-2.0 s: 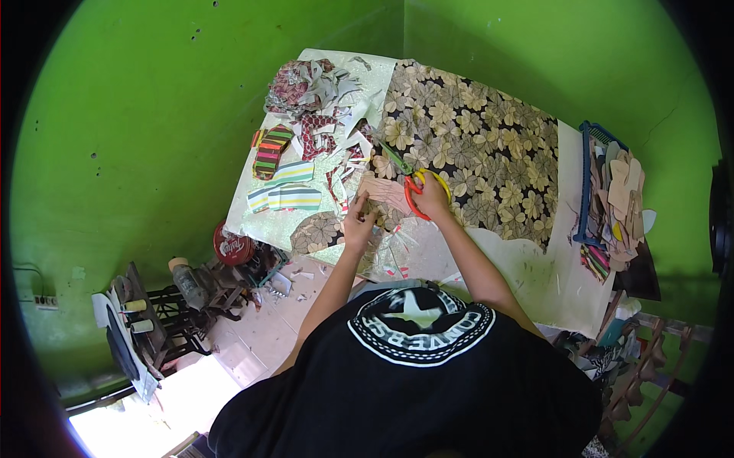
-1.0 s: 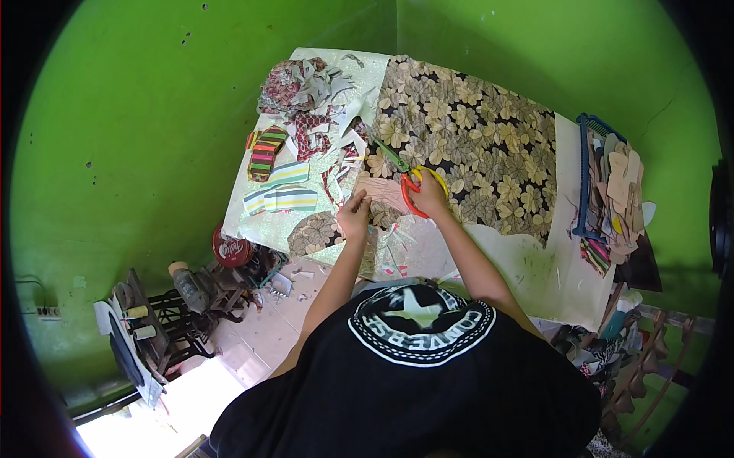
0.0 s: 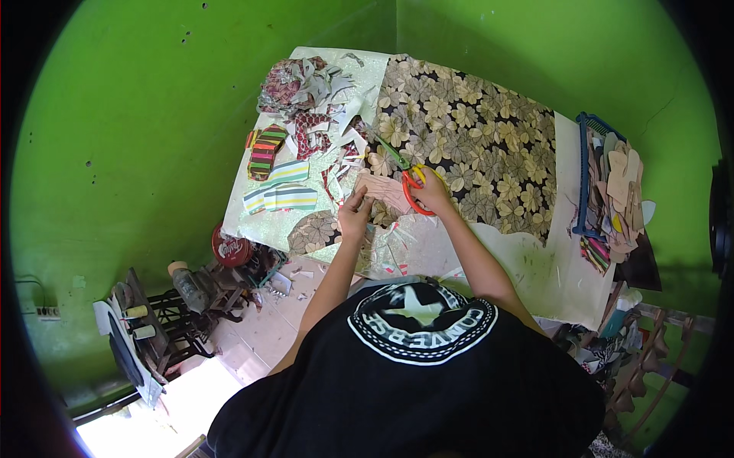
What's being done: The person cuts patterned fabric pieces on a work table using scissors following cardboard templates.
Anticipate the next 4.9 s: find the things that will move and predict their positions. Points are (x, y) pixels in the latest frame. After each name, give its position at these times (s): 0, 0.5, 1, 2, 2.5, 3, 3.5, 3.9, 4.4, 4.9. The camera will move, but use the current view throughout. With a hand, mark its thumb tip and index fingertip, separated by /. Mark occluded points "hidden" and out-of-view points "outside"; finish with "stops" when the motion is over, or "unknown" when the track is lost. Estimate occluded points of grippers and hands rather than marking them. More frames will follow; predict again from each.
orange and yellow handled scissors: (407, 169) (409, 169) (407, 168) (441, 243) (433, 234) (426, 231) (425, 227) (427, 227) (429, 229) (424, 226)
left hand: (373, 200)/(366, 188) (373, 201)/(365, 188) (373, 202)/(364, 188) (376, 213)/(361, 189) stops
right hand: (410, 191)/(417, 175) (410, 191)/(417, 176) (406, 187)/(419, 177) (442, 243)/(452, 262) (434, 236)/(443, 256) (425, 234)/(437, 253) (425, 228)/(435, 249) (426, 229)/(438, 250) (428, 230)/(445, 250) (425, 223)/(438, 247)

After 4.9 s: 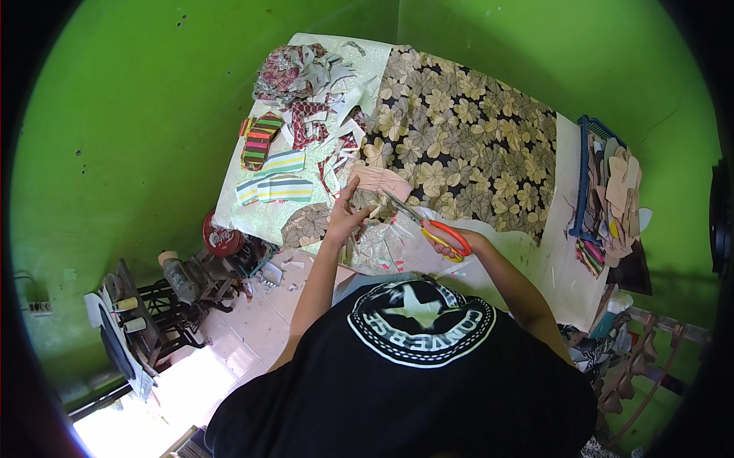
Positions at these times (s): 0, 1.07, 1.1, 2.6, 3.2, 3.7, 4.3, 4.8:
orange and yellow handled scissors: (422, 222) (422, 221) (422, 221) (417, 213) (419, 213) (414, 210) stops
right hand: (424, 220)/(435, 244) (425, 216)/(435, 242) (425, 216)/(435, 242) (419, 211)/(431, 234) (422, 212)/(436, 232) (417, 208)/(432, 231) (418, 208)/(438, 227) (416, 203)/(430, 226)

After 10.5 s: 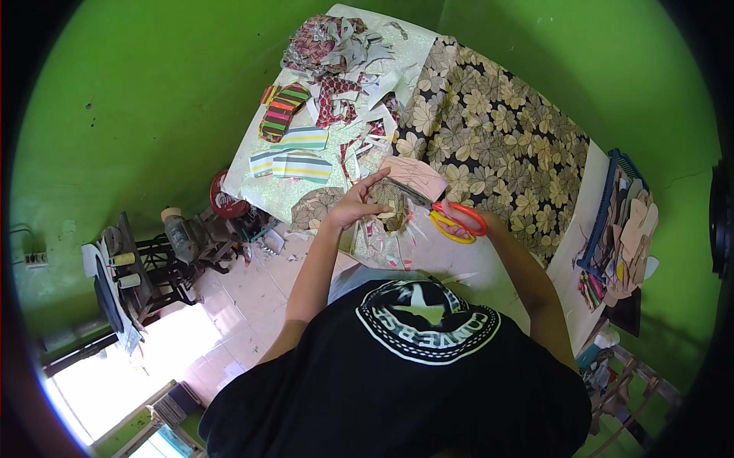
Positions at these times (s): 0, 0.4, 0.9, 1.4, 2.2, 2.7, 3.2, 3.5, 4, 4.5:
orange and yellow handled scissors: (432, 208) (433, 209) (433, 212) (429, 215) (446, 170) (432, 162) (430, 163) (431, 164) (438, 211) (431, 204)
curved pinkish cardboard template: (415, 175) (414, 174) (414, 176) (414, 174) (404, 172) stops
left hand: (385, 214)/(388, 175) (385, 214)/(388, 172) (372, 196)/(367, 173) (395, 167)/(388, 168) (383, 168)/(374, 162) (380, 167)/(376, 147) (376, 170)/(381, 159) (375, 173)/(380, 161) (371, 178)/(379, 163) (369, 179)/(380, 163)
right hand: (442, 200)/(449, 228) (441, 205)/(451, 229) (436, 209)/(449, 233) (427, 218)/(442, 239) (433, 186)/(448, 174) (426, 180)/(438, 166) (425, 179)/(438, 168) (427, 180)/(442, 172) (437, 223)/(446, 231) (430, 213)/(444, 230)

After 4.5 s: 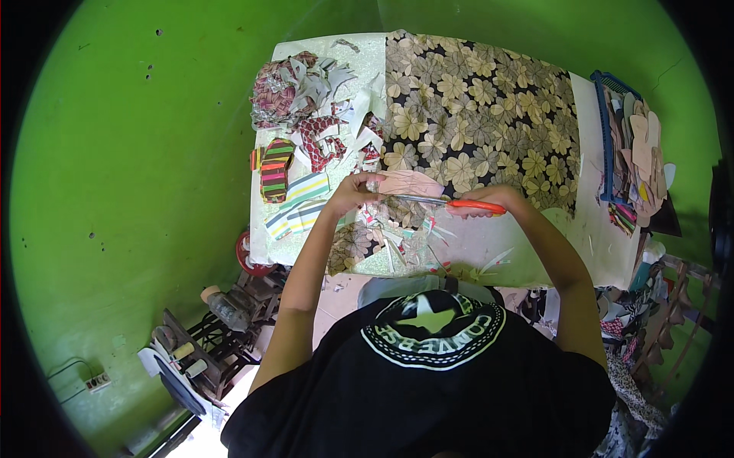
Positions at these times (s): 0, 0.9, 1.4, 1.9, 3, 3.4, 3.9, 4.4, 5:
orange and yellow handled scissors: (447, 203) (432, 202) stops
right hand: (450, 212)/(468, 221) (434, 213)/(452, 222) (429, 211)/(440, 218) (430, 201)/(455, 216) (424, 198)/(450, 215) (424, 202)/(450, 214) (427, 200)/(454, 216) (425, 200)/(451, 214) (425, 204)/(446, 216)

